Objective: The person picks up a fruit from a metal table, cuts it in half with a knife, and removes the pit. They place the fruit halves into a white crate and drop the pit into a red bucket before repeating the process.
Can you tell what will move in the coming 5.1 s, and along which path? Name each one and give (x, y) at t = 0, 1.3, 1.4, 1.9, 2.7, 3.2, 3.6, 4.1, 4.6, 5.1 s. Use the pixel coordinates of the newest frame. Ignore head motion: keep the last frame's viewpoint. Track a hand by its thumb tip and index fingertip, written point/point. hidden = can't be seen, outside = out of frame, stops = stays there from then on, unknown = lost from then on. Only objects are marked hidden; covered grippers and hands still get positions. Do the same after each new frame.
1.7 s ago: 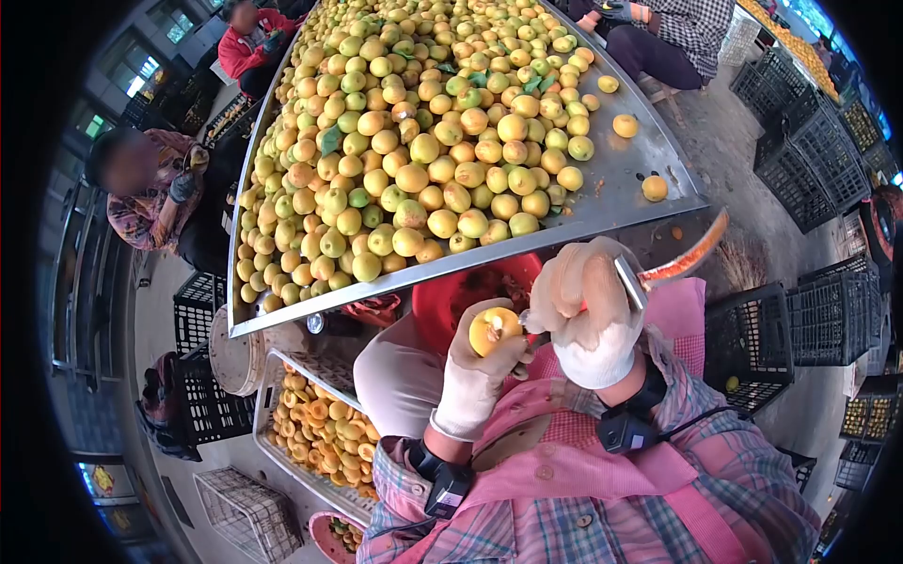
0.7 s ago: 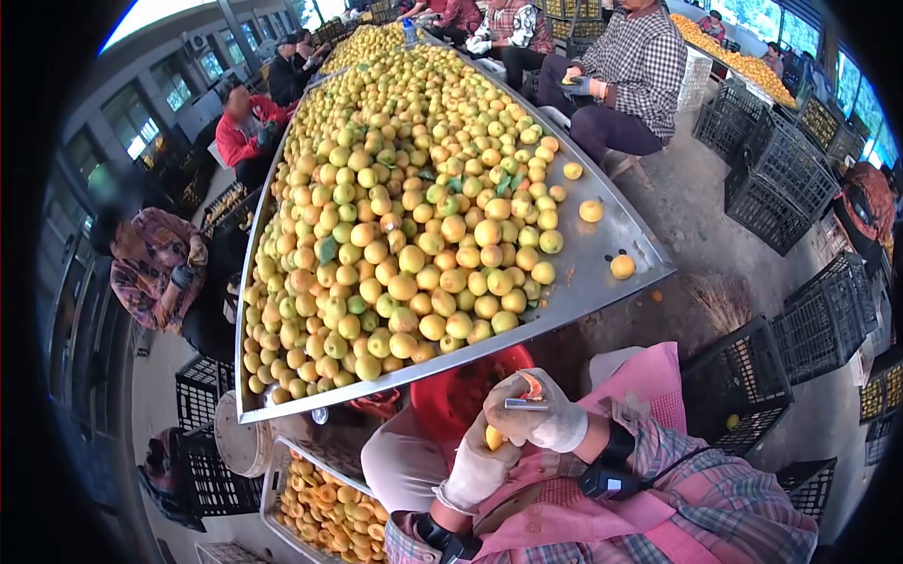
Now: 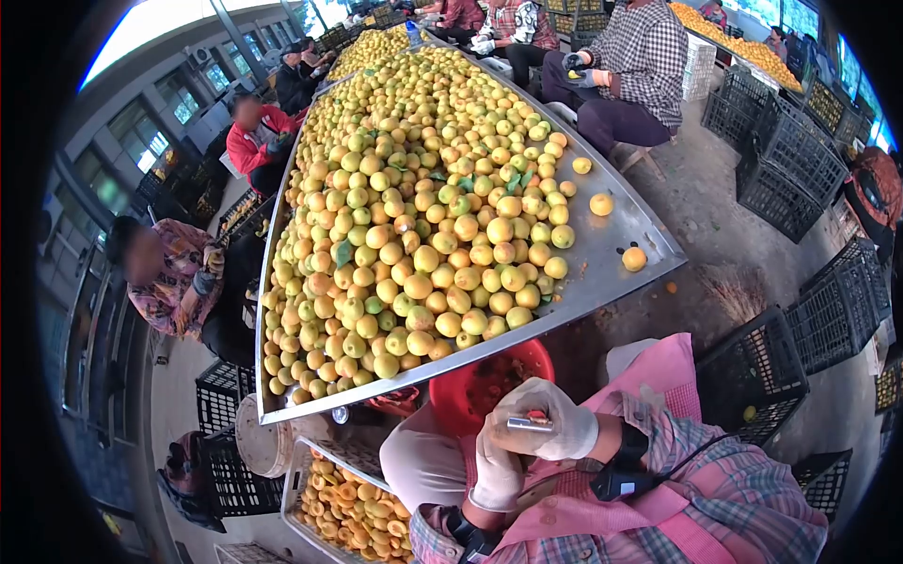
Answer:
curved knife with red handle: (532, 422) (523, 443) (529, 440) (581, 367) (594, 372) (582, 414) (553, 432) (576, 363) (611, 387) (597, 398)
left hand: (493, 426)/(517, 414) (546, 446)/(530, 417) (545, 444)/(513, 412) (511, 414)/(521, 400) (531, 432)/(532, 417) (541, 442)/(531, 418) (544, 448)/(535, 426) (552, 461)/(551, 429) (537, 444)/(529, 412) (543, 437)/(529, 411)
right hand: (488, 434)/(521, 439) (490, 446)/(532, 440) (492, 443)/(533, 438) (541, 359)/(554, 402) (565, 354)/(558, 396) (522, 441)/(533, 433) (508, 451)/(526, 448) (555, 363)/(563, 404) (569, 395)/(576, 412) (563, 389)/(561, 422)

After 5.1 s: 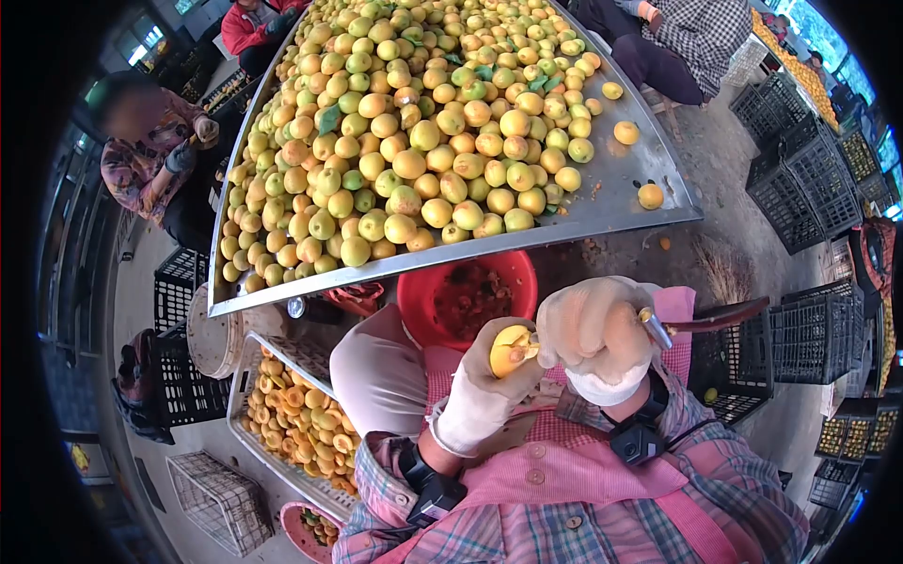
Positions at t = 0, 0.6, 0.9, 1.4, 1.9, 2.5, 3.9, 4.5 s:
yellow apricot: (512, 351) (511, 349) (511, 360) (511, 368) (504, 366) (503, 374) (517, 343) (518, 341)
curved knife with red handle: (655, 327) (666, 280) (645, 317) (638, 337) (653, 325) (617, 376) (661, 347) (668, 321)
left hand: (544, 366)/(529, 331) (542, 366)/(533, 330) (544, 379)/(538, 345) (546, 396)/(546, 351) (470, 349)/(526, 333) (463, 335)/(531, 348) (539, 359)/(532, 307) (536, 359)/(523, 309)
right hand: (618, 305)/(595, 351) (643, 246)/(623, 309) (609, 315)/(592, 354) (582, 370)/(570, 372) (641, 313)/(592, 360) (549, 388)/(553, 386) (624, 319)/(594, 354) (634, 286)/(616, 336)

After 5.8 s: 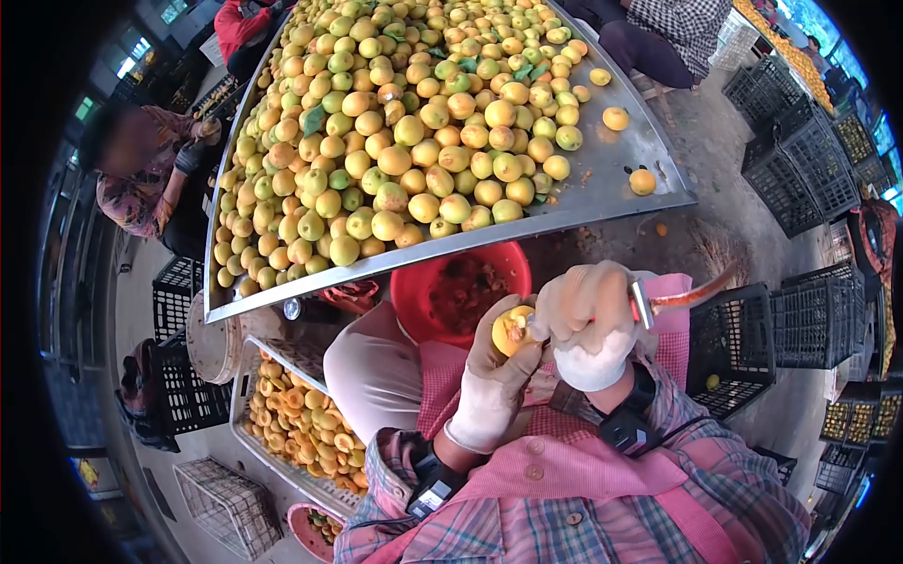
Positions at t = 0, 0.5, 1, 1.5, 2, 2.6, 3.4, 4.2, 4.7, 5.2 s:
yellow apricot: (514, 331) (506, 345) (503, 344) (507, 364) (510, 369) (515, 387) (497, 372) (506, 388) (511, 396) hidden
curved knife with red handle: (642, 303) (595, 329) (585, 325) (609, 368) (618, 317) (576, 341) (602, 314) (541, 395) (554, 304) (511, 414)
left hand: (537, 347)/(515, 298) (541, 357)/(518, 312) (505, 330)/(506, 316) (547, 395)/(514, 344) (541, 368)/(517, 342) (528, 394)/(524, 347) (540, 398)/(535, 348) (527, 423)/(539, 400) (530, 406)/(502, 358) (525, 431)/(532, 392)
right hand: (614, 272)/(594, 320) (539, 329)/(548, 349) (535, 322)/(539, 336) (525, 374)/(527, 358) (592, 294)/(573, 351) (494, 359)/(519, 366) (546, 308)/(561, 351) (487, 435)/(514, 426) (497, 319)/(490, 318) (470, 449)/(495, 423)

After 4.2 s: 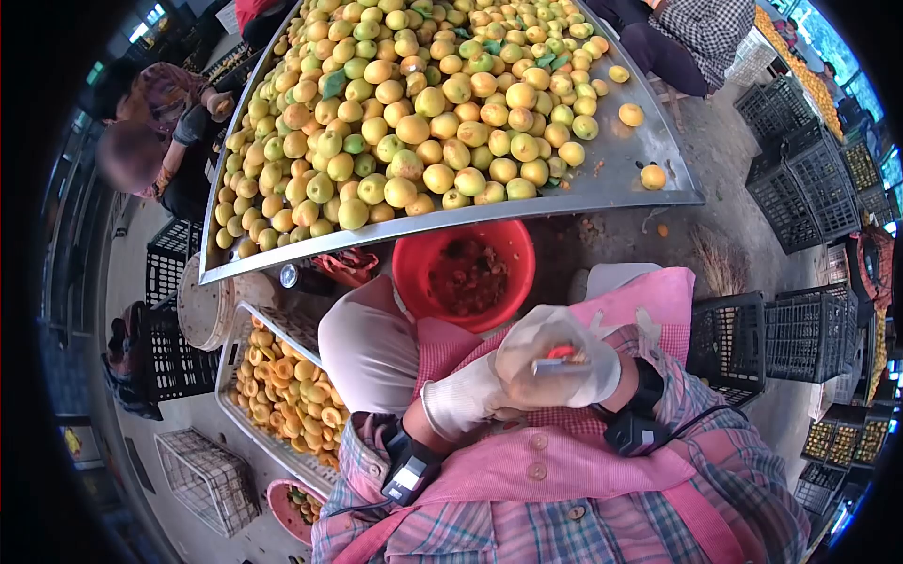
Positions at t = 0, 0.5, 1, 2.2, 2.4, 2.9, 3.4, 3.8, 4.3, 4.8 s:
yellow apricot: (517, 358) (519, 369) hidden (503, 352) (500, 329) (483, 318) (487, 331) (477, 318) (467, 317) (476, 333)
curved knife with red handle: (560, 361) (575, 272) (531, 378) (674, 247) (646, 253) (514, 296) (512, 305) (516, 294) (507, 294) (520, 303)
left hand: (536, 396)/(549, 374) (538, 380)/(513, 328) (532, 405)/(542, 365) (512, 348)/(517, 325) (521, 361)/(508, 292) (520, 350)/(485, 278) (521, 359)/(494, 295) (500, 349)/(469, 283) (481, 335)/(462, 291) (492, 352)/(483, 325)
right hand: (503, 401)/(529, 394) (518, 282)/(509, 282) (487, 413)/(511, 388) (640, 223)/(624, 284) (606, 228)/(594, 280) (487, 308)/(488, 276) (493, 326)/(479, 306) (488, 319)/(475, 299) (480, 318)/(466, 299) (493, 328)/(473, 314)

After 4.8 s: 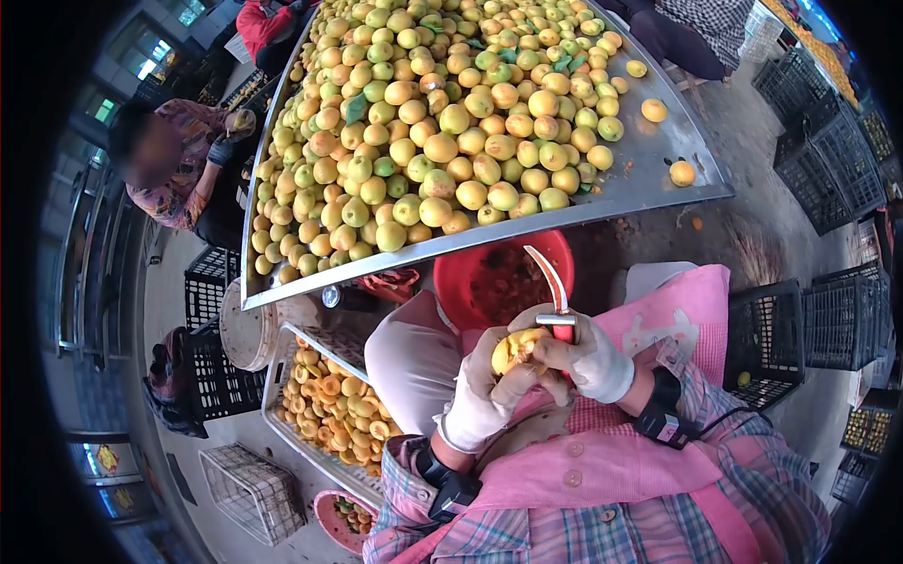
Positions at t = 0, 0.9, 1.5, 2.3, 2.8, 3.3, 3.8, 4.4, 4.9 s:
yellow apricot: (518, 351) (531, 325) (532, 307) (540, 304) (534, 325) (549, 339) (558, 358) (564, 380) (537, 360)
curved knife with red handle: (559, 319) (572, 306) (567, 295) (572, 280) (646, 250) (652, 304) (651, 300) (596, 340) (598, 399)
left hand: (533, 370)/(524, 342) (546, 349)/(496, 303) (539, 331)/(515, 298) (548, 337)/(511, 290) (558, 334)/(546, 302) (584, 352)/(572, 325) (590, 381)/(587, 345) (570, 388)/(570, 332) (591, 398)/(599, 379)
right hand: (533, 345)/(514, 332) (544, 324)/(531, 304) (540, 317)/(546, 295) (553, 299)/(540, 288) (612, 246)/(590, 258) (605, 295)/(602, 318) (605, 299)/(615, 331) (541, 331)/(560, 340) (554, 425)/(565, 409)

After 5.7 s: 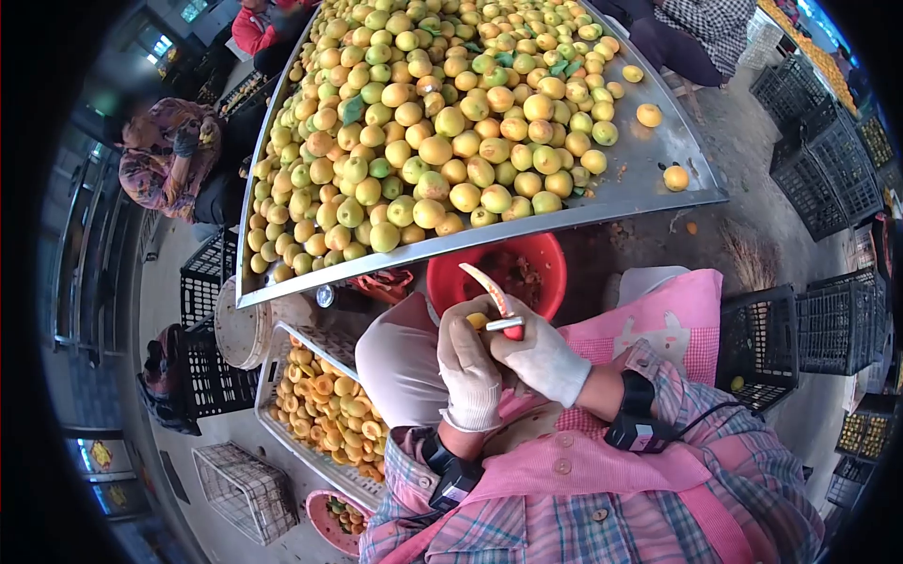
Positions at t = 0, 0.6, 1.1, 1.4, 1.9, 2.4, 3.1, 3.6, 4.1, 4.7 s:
yellow apricot: (477, 323) (388, 334) hidden hidden hidden hidden hidden hidden hidden hidden
curved knife with red handle: (508, 323) (509, 292) (566, 177) (552, 100) (561, 127) (556, 247) (578, 283) (567, 278) (661, 261) (644, 292)
yellow apricot: (538, 107) (538, 107) (538, 107) (538, 106) (524, 136) (515, 272) (540, 297) (535, 297) (549, 294) (585, 330)
left hand: (458, 323)/(487, 306) (353, 319)/(384, 311) (321, 400)/(319, 398) (315, 353)/(321, 345) (397, 249)/(408, 233) (532, 292)/(512, 246) (571, 322)/(542, 262) (567, 318)/(536, 266) (575, 318)/(547, 258) (604, 316)/(606, 305)
right hand: (485, 340)/(477, 308) (491, 311)/(486, 286) (550, 191)/(555, 182) (536, 107)/(559, 96) (532, 152)/(529, 113) (541, 260)/(524, 223) (570, 290)/(558, 251) (578, 271)/(549, 263) (665, 260)/(630, 261) (656, 280)/(621, 267)

